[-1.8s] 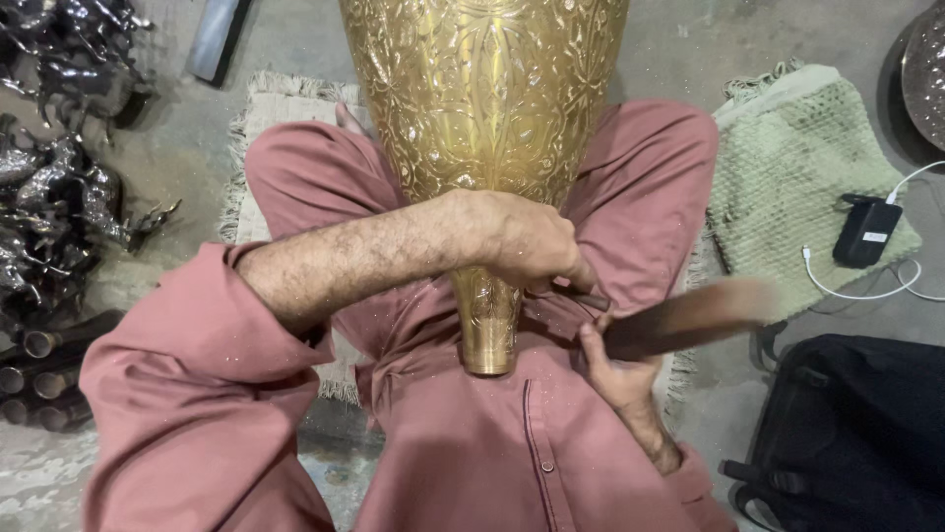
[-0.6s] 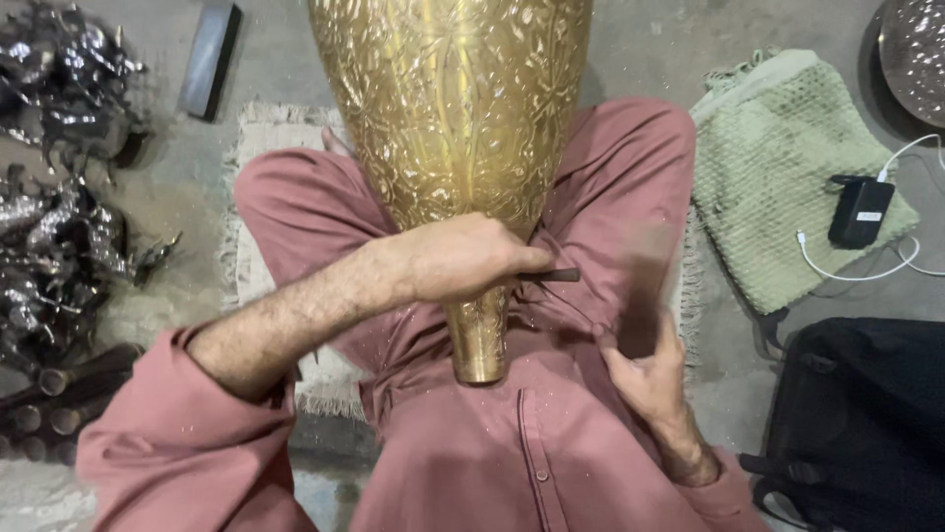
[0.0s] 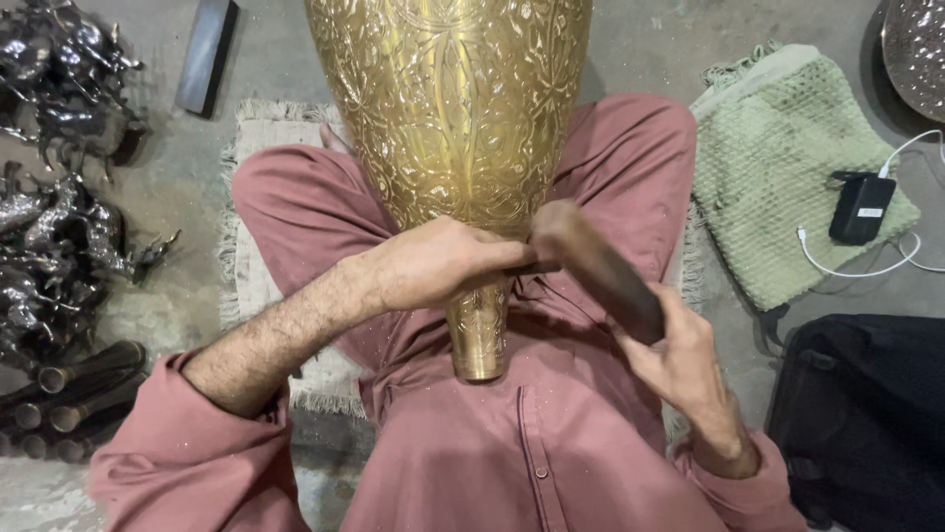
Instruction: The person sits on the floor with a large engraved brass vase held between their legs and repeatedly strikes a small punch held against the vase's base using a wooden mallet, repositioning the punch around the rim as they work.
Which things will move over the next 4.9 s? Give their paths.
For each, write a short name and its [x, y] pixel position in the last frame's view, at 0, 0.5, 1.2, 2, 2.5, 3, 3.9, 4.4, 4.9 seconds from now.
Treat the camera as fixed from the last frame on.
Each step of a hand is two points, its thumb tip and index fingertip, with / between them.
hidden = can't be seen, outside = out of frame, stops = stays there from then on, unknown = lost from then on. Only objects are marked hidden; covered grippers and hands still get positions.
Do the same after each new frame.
wooden mallet: [601, 275] [661, 331] [595, 335] [597, 317] [699, 341] [641, 321] [640, 282] [661, 257] [650, 202]
small dark metal punch: [534, 267] [546, 298] [539, 309] [527, 295] [533, 300] [533, 298] [516, 278] [494, 265] [478, 254]
left hand: [488, 286]/[550, 259] [501, 290]/[536, 288] [514, 301]/[545, 306] [496, 289]/[521, 288] [495, 286]/[536, 287] [495, 285]/[534, 284] [469, 282]/[526, 269] [469, 284]/[493, 259] [466, 283]/[475, 245]
right hand: [615, 327]/[637, 289] [592, 321]/[622, 304] [582, 339]/[610, 319] [595, 330]/[611, 318] [620, 319]/[655, 300] [607, 312]/[632, 297] [623, 290]/[636, 258] [626, 258]/[639, 221] [622, 227]/[620, 180]

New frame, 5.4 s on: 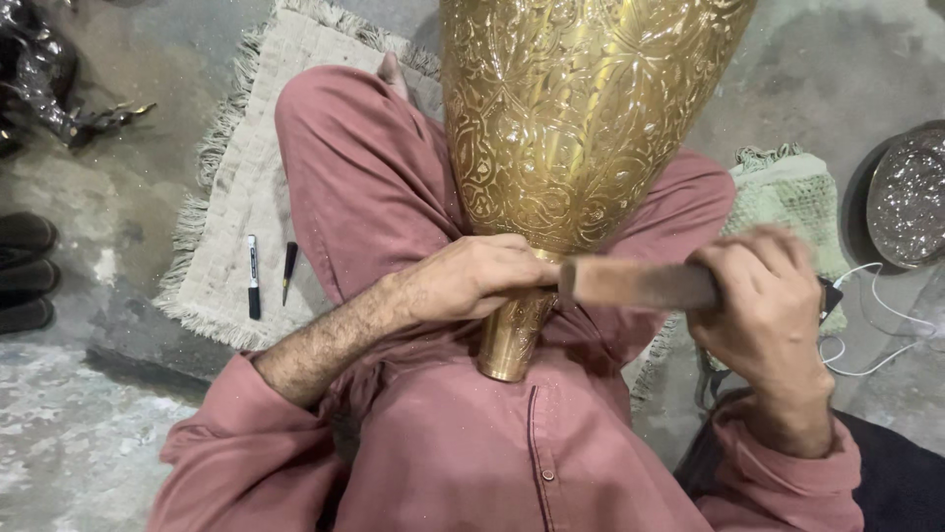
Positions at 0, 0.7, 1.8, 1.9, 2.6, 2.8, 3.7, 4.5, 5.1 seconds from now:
wooden mallet: [664, 285] [705, 255] [705, 218] [721, 214] [784, 178] [769, 182] [693, 228] [697, 241] [678, 244]
left hand: [525, 303]/[565, 276] [531, 289]/[561, 258] [536, 284]/[549, 243] [538, 286]/[550, 243] [535, 286]/[547, 241] [531, 285]/[550, 240] [531, 295]/[544, 251] [534, 297]/[547, 253] [530, 300]/[556, 259]
right hand: [698, 301]/[707, 259] [688, 266]/[711, 229] [693, 240]/[698, 211] [680, 232]/[688, 208] [691, 231]/[701, 209] [680, 235]/[686, 225] [676, 242]/[679, 214] [673, 249]/[689, 221] [671, 256]/[678, 224]

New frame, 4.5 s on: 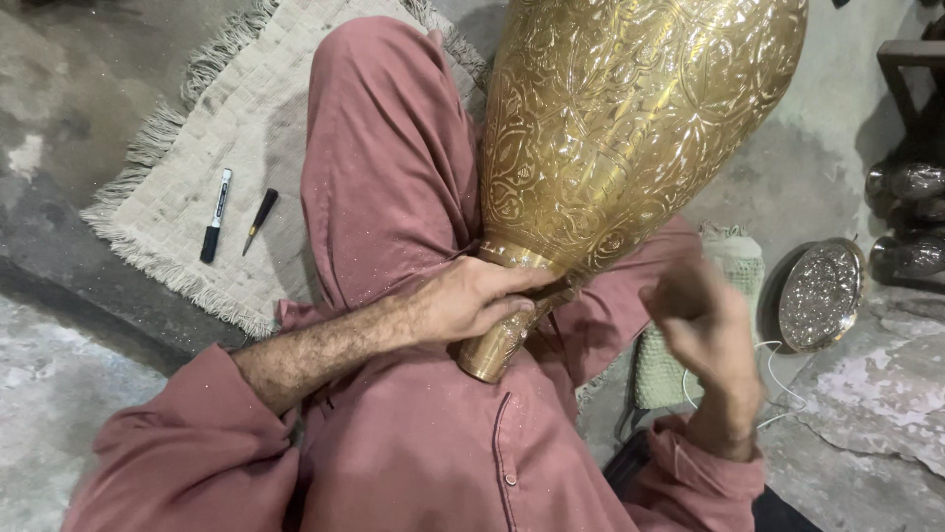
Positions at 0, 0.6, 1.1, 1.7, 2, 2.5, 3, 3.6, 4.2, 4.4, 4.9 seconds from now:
wooden mallet: [682, 291] [665, 290] [706, 296] [659, 303] [729, 303] [735, 299] [642, 298] [660, 244] [652, 256] [650, 263] [646, 250]
small dark metal punch: [546, 290] [545, 294] [548, 298] [550, 305] [551, 301] [550, 305] [540, 304] [524, 284] [523, 281] [521, 286] [512, 288]
left hand: [531, 308]/[558, 269] [524, 309]/[562, 277] [522, 313]/[559, 286] [519, 314]/[559, 293] [524, 313]/[556, 293] [525, 318]/[565, 294] [521, 317]/[554, 294] [512, 314]/[522, 282] [513, 311]/[528, 271] [512, 317]/[524, 274] [507, 317]/[514, 281]
right hand: [659, 293]/[680, 271] [654, 299]/[671, 272] [664, 299]/[679, 273] [671, 309]/[681, 290] [661, 309]/[680, 283] [667, 308]/[683, 288] [656, 309]/[670, 277] [667, 272]/[679, 234] [678, 275]/[680, 240] [670, 275]/[667, 239] [671, 273]/[668, 239]

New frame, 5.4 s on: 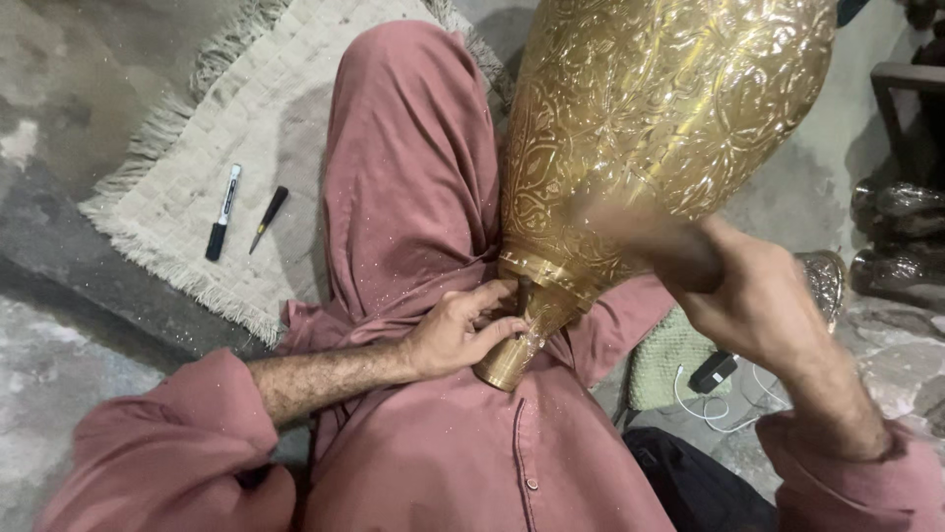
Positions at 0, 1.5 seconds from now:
wooden mallet: [667, 245] [650, 293]
small dark metal punch: [523, 297] [458, 343]
left hand: [518, 324]/[525, 285] [484, 351]/[487, 327]
right hand: [684, 286]/[686, 261] [627, 299]/[632, 278]

